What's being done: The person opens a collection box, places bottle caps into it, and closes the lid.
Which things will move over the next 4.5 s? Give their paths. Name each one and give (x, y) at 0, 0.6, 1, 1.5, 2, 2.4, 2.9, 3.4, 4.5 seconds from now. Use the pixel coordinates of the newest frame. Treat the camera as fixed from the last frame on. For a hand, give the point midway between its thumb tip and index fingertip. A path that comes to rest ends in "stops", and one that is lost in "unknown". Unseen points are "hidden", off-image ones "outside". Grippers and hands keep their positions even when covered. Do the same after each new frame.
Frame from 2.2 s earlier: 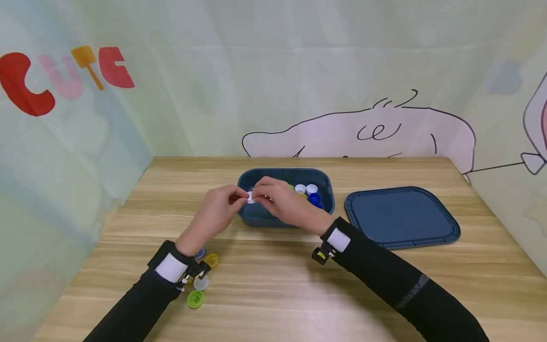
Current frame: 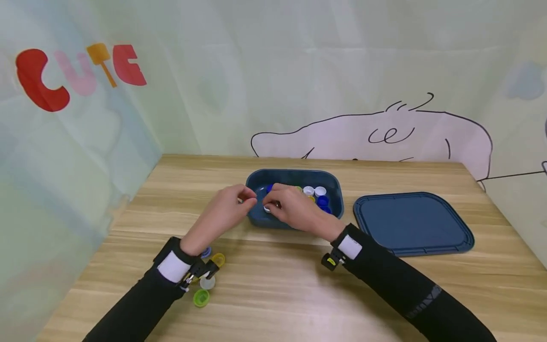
yellow bottle cap: (218, 259) (218, 259) (217, 259) (225, 263) (234, 251) (242, 241) (260, 192) hidden hidden
left hand: (261, 199) (227, 249) (226, 257) (234, 268) (242, 271) (254, 242) (268, 196) (264, 189) (268, 188)
right hand: (270, 207) (241, 246) (231, 262) (238, 267) (247, 270) (254, 246) (269, 198) (270, 188) (271, 190)

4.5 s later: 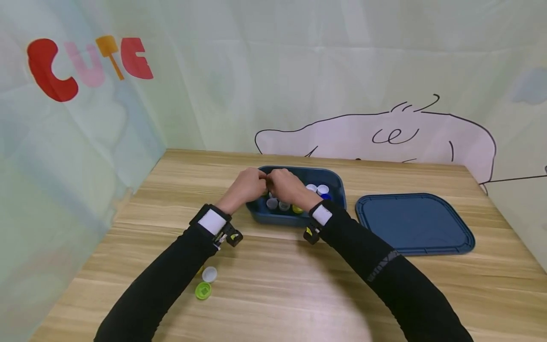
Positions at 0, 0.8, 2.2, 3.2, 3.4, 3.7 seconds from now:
light blue bottle cap: (207, 245) (207, 245) (222, 245) (259, 193) (263, 194) hidden
left hand: (271, 185) (225, 211) (231, 252) (263, 197) (266, 190) unknown
right hand: (274, 187) (242, 215) (237, 250) (266, 196) (271, 193) unknown

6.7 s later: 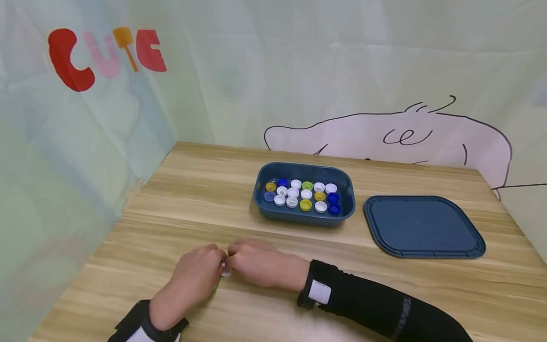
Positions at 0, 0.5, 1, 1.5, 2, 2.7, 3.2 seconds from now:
white bottle cap: (226, 270) (246, 268) (262, 218) (271, 198) stops
left hand: (228, 266) (247, 265) (274, 221) (276, 197) (272, 198) (271, 194) unknown
right hand: (234, 271) (254, 265) (274, 222) (279, 197) stops

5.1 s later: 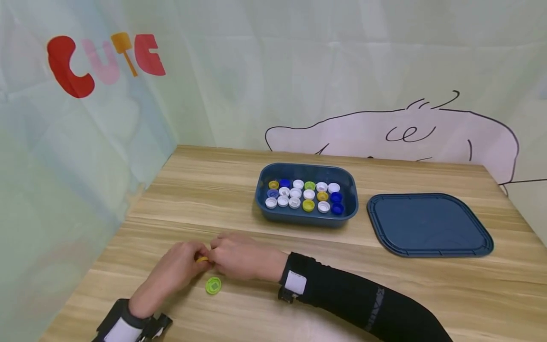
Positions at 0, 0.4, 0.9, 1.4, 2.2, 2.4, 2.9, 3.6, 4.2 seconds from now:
yellow bottle cap: (202, 258) (212, 246) (250, 208) (280, 199) hidden hidden hidden hidden (272, 210)
left hand: (219, 260) (224, 240) (256, 208) (285, 200) (279, 203) (279, 202) (278, 202) (259, 208) (229, 269)
right hand: (218, 262) (223, 246) (255, 212) (287, 203) (284, 211) (282, 211) (281, 210) (269, 206) (240, 261)

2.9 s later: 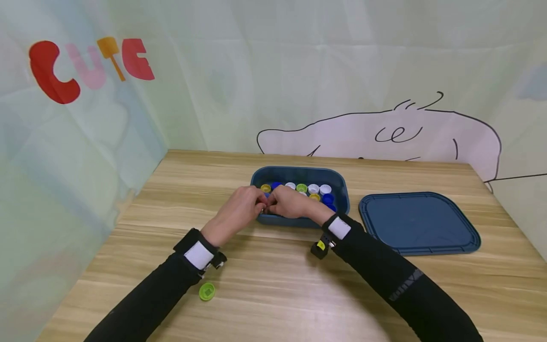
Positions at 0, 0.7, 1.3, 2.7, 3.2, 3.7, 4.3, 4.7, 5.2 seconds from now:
green bottle cap: (208, 292) (208, 292) (208, 292) (230, 283) (254, 215) (281, 205) (283, 212) stops
left hand: (271, 204) (251, 212) (222, 274) (243, 287) (262, 222) (287, 204) stops
right hand: (274, 212) (262, 209) (233, 265) (245, 286) (263, 225) (290, 204) (292, 212) stops

